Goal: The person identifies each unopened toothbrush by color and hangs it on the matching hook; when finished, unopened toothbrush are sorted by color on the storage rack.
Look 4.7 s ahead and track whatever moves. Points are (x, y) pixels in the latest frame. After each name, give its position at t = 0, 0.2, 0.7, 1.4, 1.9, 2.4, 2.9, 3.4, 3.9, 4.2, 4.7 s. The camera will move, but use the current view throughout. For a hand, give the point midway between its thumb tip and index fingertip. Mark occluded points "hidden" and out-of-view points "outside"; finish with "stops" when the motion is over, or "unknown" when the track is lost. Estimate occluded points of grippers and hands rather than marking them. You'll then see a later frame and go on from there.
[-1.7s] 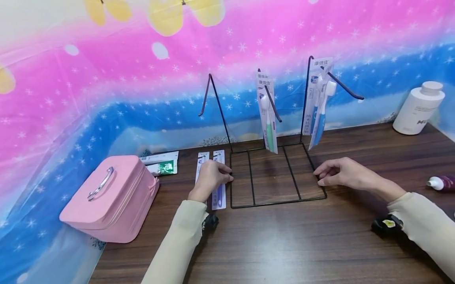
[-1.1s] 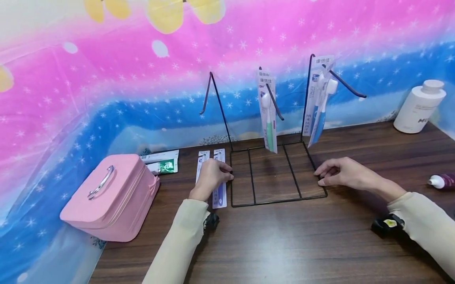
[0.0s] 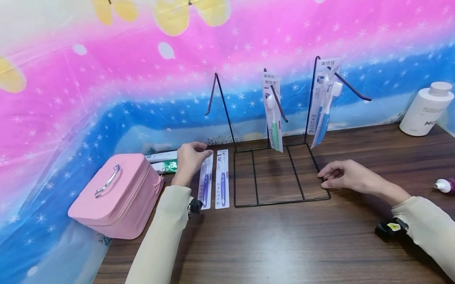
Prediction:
packaged purple toothbrush: (205, 181) (205, 181) (206, 180) (206, 177) (208, 169) (217, 159) (226, 144) (227, 140) (223, 137) (221, 133) (221, 122)
left hand: (207, 149) (204, 150) (205, 160) (203, 159) (203, 145) (216, 140) (220, 128) (215, 125) (211, 122) (210, 118) (212, 108)

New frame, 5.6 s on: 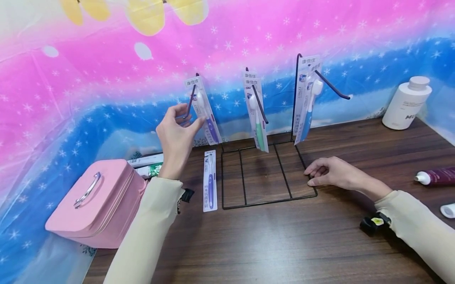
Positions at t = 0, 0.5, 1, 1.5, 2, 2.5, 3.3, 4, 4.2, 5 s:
packaged purple toothbrush: (210, 181) (210, 181) (210, 181) (209, 181) (203, 181) (193, 178) hidden (197, 142) (196, 141) (195, 133)
left hand: (194, 113) (195, 140) (201, 154) (206, 160) (201, 159) (192, 152) (199, 136) (195, 123) (193, 121) (189, 116)

